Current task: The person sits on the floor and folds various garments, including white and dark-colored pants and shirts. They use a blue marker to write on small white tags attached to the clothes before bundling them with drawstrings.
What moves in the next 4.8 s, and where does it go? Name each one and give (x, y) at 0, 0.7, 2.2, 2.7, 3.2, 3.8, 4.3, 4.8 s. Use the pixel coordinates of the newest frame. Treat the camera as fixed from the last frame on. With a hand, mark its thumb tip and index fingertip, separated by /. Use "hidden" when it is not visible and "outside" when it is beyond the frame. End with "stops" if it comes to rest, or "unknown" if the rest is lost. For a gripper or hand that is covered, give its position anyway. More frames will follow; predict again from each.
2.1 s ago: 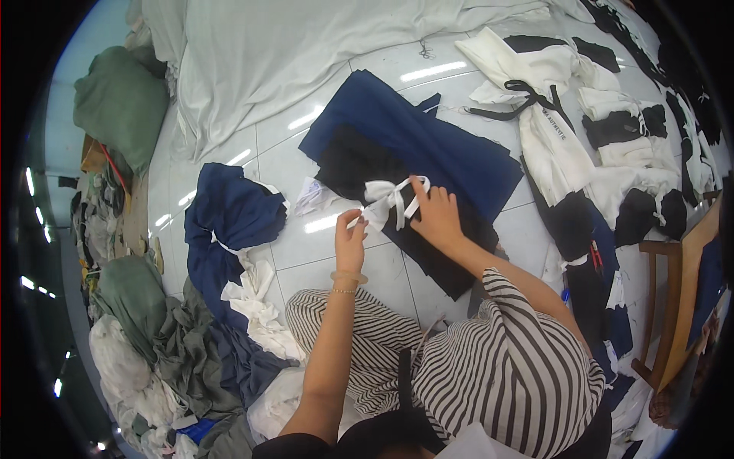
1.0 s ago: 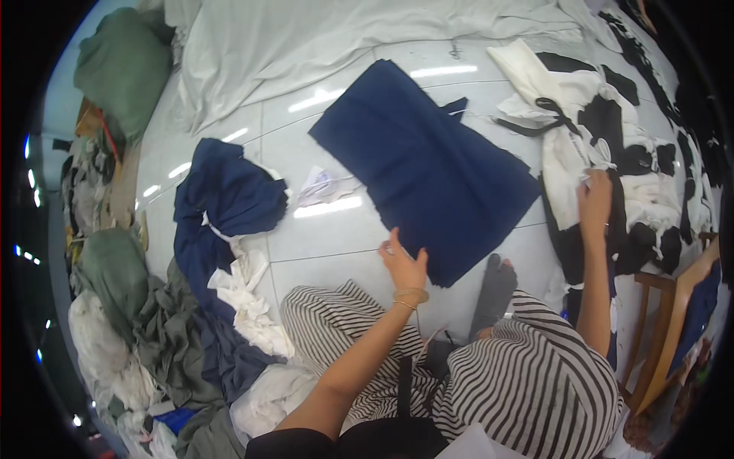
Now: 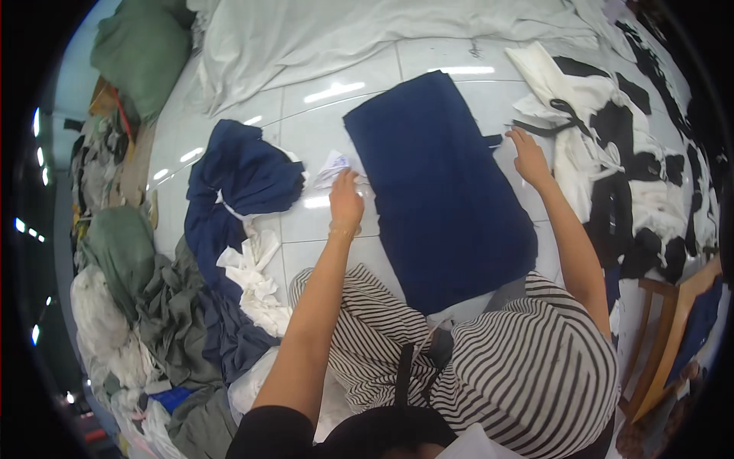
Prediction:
stack of navy fabric pieces: (436, 189) (436, 189) (444, 186) (465, 221) (454, 194) (457, 189) stops
white tie strip with tag: (336, 170) (330, 221) (387, 141) (639, 112) (470, 152) (461, 153) (458, 152) (442, 148)
left hand: (358, 194)/(359, 178) (307, 240)/(307, 253) (360, 36)/(361, 53) (612, 127)/(599, 102) (421, 178)/(438, 172) (432, 156)/(436, 154) (413, 159)/(414, 160) (373, 144)/(382, 149)
right hand: (523, 157)/(512, 140) (566, 203)/(569, 207) (458, 134)/(460, 137) (415, 147)/(408, 153) (456, 174)/(462, 178) (463, 165)/(459, 155) (476, 152)/(471, 158) (474, 152)/(462, 157)

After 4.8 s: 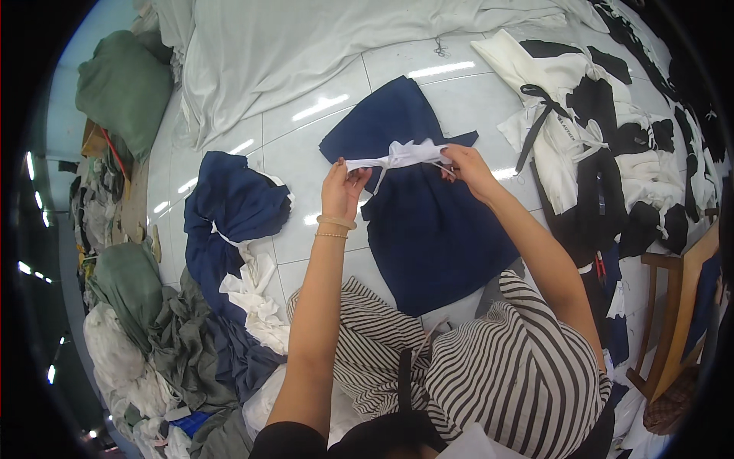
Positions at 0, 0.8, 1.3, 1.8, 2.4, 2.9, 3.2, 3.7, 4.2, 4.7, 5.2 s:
white tie strip with tag: (406, 155) (428, 182) (450, 183) (464, 182) (481, 208) (461, 175) (502, 146) (414, 159) (392, 136) (417, 162) (478, 152)
left hand: (343, 160)/(353, 163) (374, 150)/(383, 159) (396, 163)/(404, 171) (432, 192)/(428, 191) (401, 180)/(405, 178) (338, 173)/(336, 161) (283, 194)/(283, 181) (397, 197)/(384, 188) (387, 178)/(384, 186) (383, 176)/(383, 185) (357, 194)/(358, 196)
right hand: (445, 151)/(434, 158) (445, 186)/(447, 179) (473, 173)/(471, 176) (494, 157)/(491, 160) (504, 178)/(514, 168) (483, 163)/(479, 166) (536, 132)/(536, 135) (444, 124)/(444, 125) (406, 161)/(400, 156) (437, 161)/(433, 155) (553, 128)/(551, 130)

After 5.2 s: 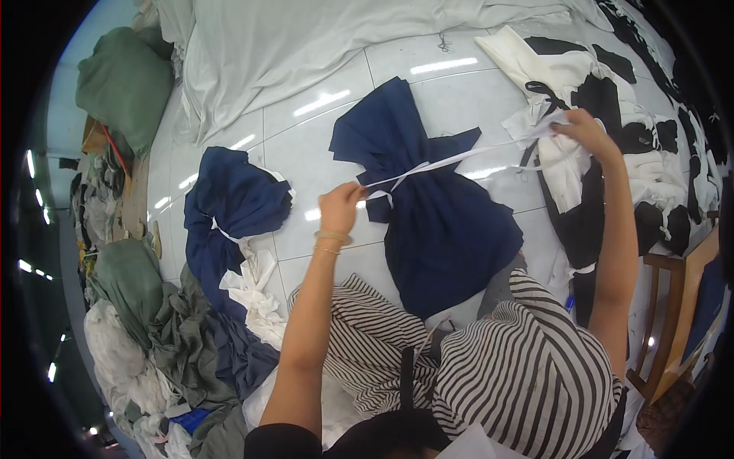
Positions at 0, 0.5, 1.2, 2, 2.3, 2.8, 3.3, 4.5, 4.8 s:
stack of navy fabric pieces: (420, 193) (417, 214) (403, 216) (392, 220) (394, 220) (407, 221) stops
white tie strip with tag: (482, 149) (473, 167) (456, 163) (456, 162) (462, 160) (435, 167) (437, 162) (403, 195) (396, 206)
left hand: (358, 190)/(360, 192) (302, 214)/(310, 225) (339, 217)/(345, 225) (335, 218)/(341, 227) (328, 223)/(332, 230) (373, 178)/(379, 185) (370, 180)/(374, 173) (403, 197)/(412, 189) (406, 193)/(417, 188)
right hand: (558, 126)/(555, 128) (600, 112)/(593, 99) (434, 191)/(451, 201) (407, 186)/(405, 185) (429, 171)/(428, 169) (392, 212)/(396, 208) (405, 188)/(405, 204) (417, 193)/(424, 201) (421, 197)/(422, 194)

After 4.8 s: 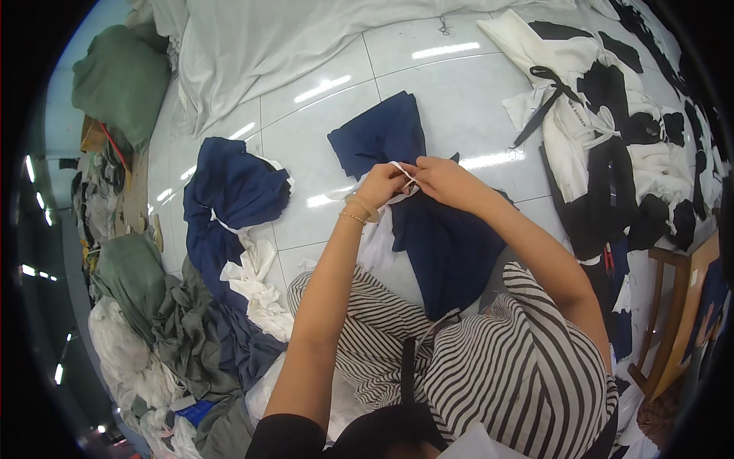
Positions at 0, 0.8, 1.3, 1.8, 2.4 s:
white tie strip with tag: (396, 193) (387, 205) stops
left hand: (407, 180)/(417, 174) (353, 197)/(359, 197) (348, 196)/(353, 194) (349, 198)/(355, 196) (352, 204)/(351, 201)
right hand: (421, 184)/(423, 181) (442, 168)/(436, 173) (464, 149)/(464, 155) (472, 148)/(472, 152) (546, 106)/(543, 106)

